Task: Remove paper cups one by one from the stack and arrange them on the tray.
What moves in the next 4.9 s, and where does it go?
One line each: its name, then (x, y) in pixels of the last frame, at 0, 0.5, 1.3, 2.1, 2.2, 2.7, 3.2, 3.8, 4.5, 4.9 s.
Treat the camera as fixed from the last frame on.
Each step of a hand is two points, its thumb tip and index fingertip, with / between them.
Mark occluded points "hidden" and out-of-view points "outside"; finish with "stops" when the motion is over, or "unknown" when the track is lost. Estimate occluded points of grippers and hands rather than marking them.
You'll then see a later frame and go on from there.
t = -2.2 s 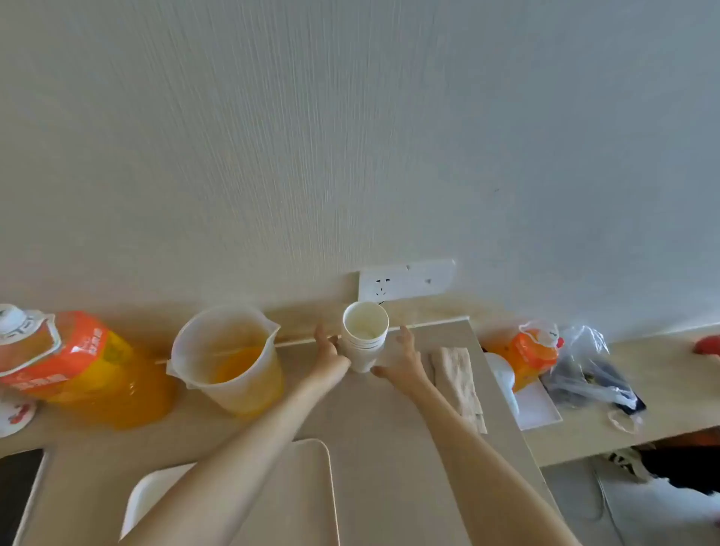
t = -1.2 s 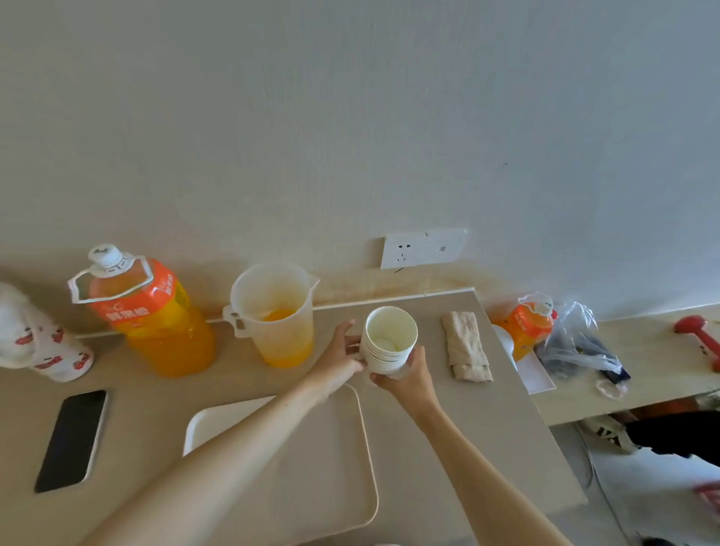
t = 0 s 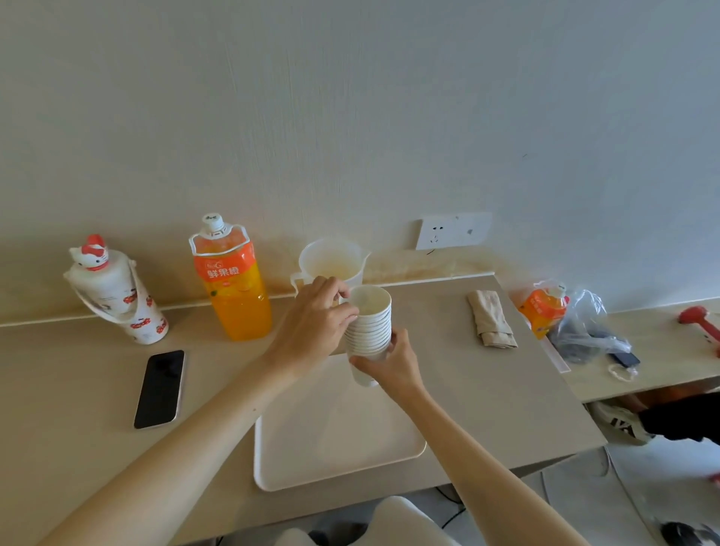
stack of white paper cups: (369, 332) (360, 325) (353, 321) (359, 325) (361, 325) (354, 338) (348, 346) (344, 350) (346, 356) (360, 348)
white paper cup: (369, 304) (361, 289) (352, 288) (296, 269) (282, 274) (271, 366) (272, 369) (277, 364) (271, 368) (271, 368)
white paper cup: hidden hidden hidden hidden hidden hidden hidden hidden (336, 331) (291, 304)
left hand: (351, 314)/(348, 313) (329, 304)/(338, 295) (320, 305)/(335, 303) (279, 278)/(273, 280) (265, 283)/(260, 285) (263, 381)/(258, 384) (252, 398)/(257, 397) (277, 375)/(280, 360) (322, 343)/(326, 344) (272, 319)/(274, 317)
right hand: (353, 360)/(381, 336) (343, 352)/(371, 329) (337, 350)/(366, 327) (349, 357)/(376, 342) (349, 357)/(377, 345) (343, 372)/(369, 357) (336, 381)/(359, 366) (333, 387)/(357, 371) (333, 386)/(358, 359) (352, 379)/(377, 365)

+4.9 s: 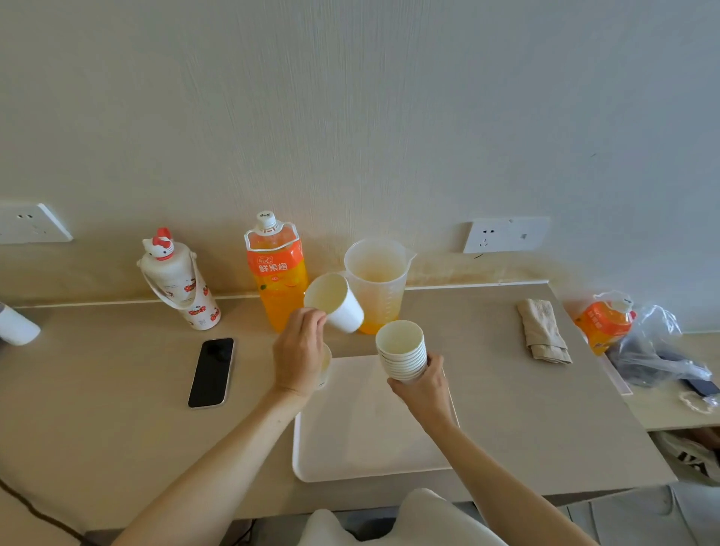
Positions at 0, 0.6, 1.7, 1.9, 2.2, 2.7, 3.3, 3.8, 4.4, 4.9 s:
stack of white paper cups: (402, 351) (419, 354) (412, 358) (411, 360) (417, 366) (435, 359) (464, 361) (458, 361) (454, 362) (455, 366)
white paper cup: (335, 302) (353, 359) stops
white paper cup: hidden hidden hidden (409, 348) (413, 347) (391, 306) (396, 358) (394, 359) (394, 359) (388, 355)
left hand: (317, 316)/(320, 315) (335, 402)/(345, 394) (351, 385)/(361, 366) (386, 365)/(391, 353) (398, 365)/(399, 368) (379, 321)/(379, 318) (389, 372)/(388, 378) (383, 372)/(389, 380) (378, 390)/(389, 373) (442, 366)/(442, 372)
right hand: (392, 382)/(418, 370) (404, 382)/(435, 363) (397, 385)/(429, 358) (396, 386)/(427, 359) (401, 388)/(431, 363) (421, 386)/(452, 371) (446, 386)/(478, 375) (441, 388)/(472, 371) (439, 388)/(470, 371) (436, 384)/(467, 371)

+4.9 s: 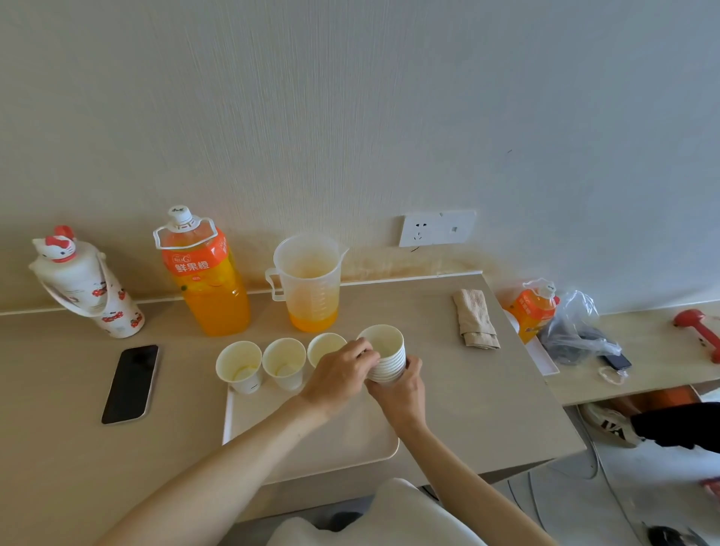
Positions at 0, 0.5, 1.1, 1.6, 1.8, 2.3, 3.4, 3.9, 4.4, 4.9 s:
stack of white paper cups: (385, 359) (408, 357) (427, 363) (419, 361) (416, 361) (409, 363) (413, 406) (422, 415) (426, 417) (415, 411)
white paper cup: (381, 343) (372, 312) (372, 350) (371, 352) (368, 351) stops
white paper cup: hidden hidden hidden hidden hidden hidden (410, 376) (366, 401) (355, 406) (349, 398)
left hand: (369, 359)/(369, 365) (355, 316)/(355, 316) (363, 362)/(361, 365) (336, 409)/(352, 394) (331, 405)/(349, 390) (340, 377)/(358, 360) (395, 380)/(392, 384) (334, 423)/(344, 416) (356, 451)/(351, 444) (304, 441)/(319, 427)
right hand: (366, 378)/(396, 362) (390, 380)/(422, 368) (410, 387)/(441, 376) (401, 386)/(432, 372) (397, 385)/(430, 371) (391, 387)/(423, 372) (388, 420)/(429, 386) (396, 433)/(446, 405) (400, 433)/(449, 404) (390, 435)/(436, 399)

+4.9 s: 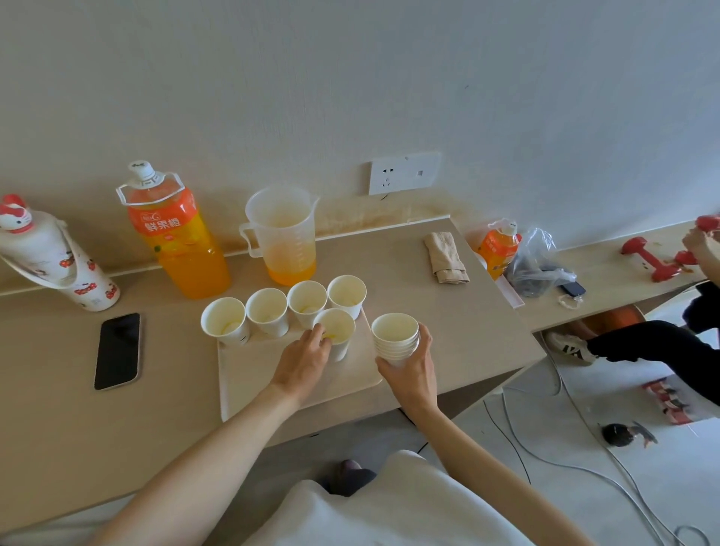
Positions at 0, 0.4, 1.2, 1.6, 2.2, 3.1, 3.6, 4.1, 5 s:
stack of white paper cups: (396, 337) (395, 337) (387, 334) (386, 335) (386, 336) (360, 349) (366, 353) (366, 349) (358, 324)
white paper cup: hidden hidden hidden hidden (381, 324) (278, 341) (291, 341) (288, 342) (269, 349)
left hand: (298, 377)/(310, 362) (308, 368)/(313, 359) (296, 381)/(309, 360) (312, 373)/(318, 360) (372, 332)/(365, 340) (274, 348)/(269, 350) (270, 383)/(278, 367) (269, 379)/(278, 366) (343, 317)/(340, 320)
right hand: (376, 359)/(414, 324) (376, 360)/(412, 323) (368, 359)/(404, 320) (368, 358)/(402, 320) (360, 349)/(398, 315) (346, 371)/(376, 331) (350, 376)/(383, 333) (348, 374)/(383, 331) (332, 336)/(373, 297)

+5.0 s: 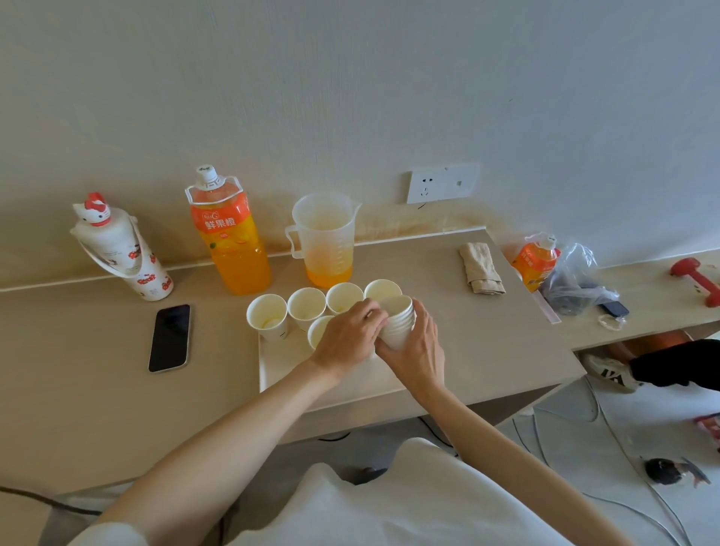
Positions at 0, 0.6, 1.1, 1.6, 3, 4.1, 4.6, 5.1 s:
stack of white paper cups: (396, 325) (351, 345) (336, 359) (339, 365) (347, 375) (363, 378) (365, 376) (372, 379)
white paper cup: (394, 310) (312, 309) (280, 353) (285, 350) stops
white paper cup: hidden hidden hidden hidden (329, 347) (312, 378) (313, 378) (311, 373)
left hand: (384, 316)/(379, 320) (281, 307)/(284, 309) (267, 368)/(263, 372) (272, 384)/(273, 375) (317, 351)/(311, 367) (311, 390)/(298, 397) (312, 395)/(306, 391) (355, 381)/(353, 385)
right hand: (371, 335)/(411, 300) (334, 366)/(366, 320) (321, 384)/(350, 331) (326, 389)/(351, 336) (332, 397)/(356, 351) (349, 401)/(376, 356) (350, 401)/(379, 353) (352, 393)/(379, 353)

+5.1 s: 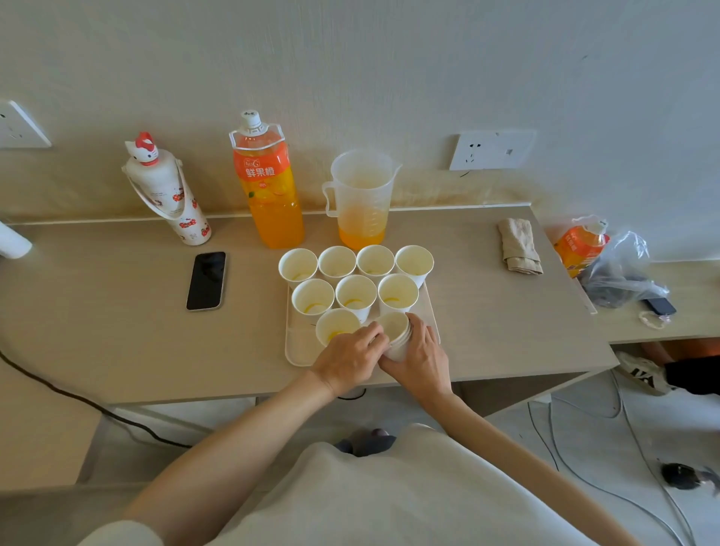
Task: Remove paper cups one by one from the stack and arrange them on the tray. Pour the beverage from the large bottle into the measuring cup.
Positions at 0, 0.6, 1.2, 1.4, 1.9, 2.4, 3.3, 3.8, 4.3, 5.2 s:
stack of white paper cups: (396, 340) (431, 342) (430, 339) (429, 338) (432, 335) (430, 329) (470, 297) (461, 222) (351, 193) (244, 241)
left hand: (379, 339)/(376, 343) (374, 323)/(365, 327) (362, 339)/(370, 344) (362, 339)/(367, 348) (363, 336)/(365, 349) (371, 330)/(364, 346) (426, 294)/(419, 291) (449, 231)/(433, 200) (364, 216)/(323, 169) (261, 251)/(224, 224)
right hand: (375, 350)/(405, 316) (416, 362)/(450, 328) (409, 355)/(448, 323) (410, 355)/(447, 325) (412, 353)/(450, 323) (408, 346)/(448, 315) (445, 307)/(492, 287) (442, 238)/(486, 202) (333, 208)/(374, 168) (283, 261)/(294, 230)

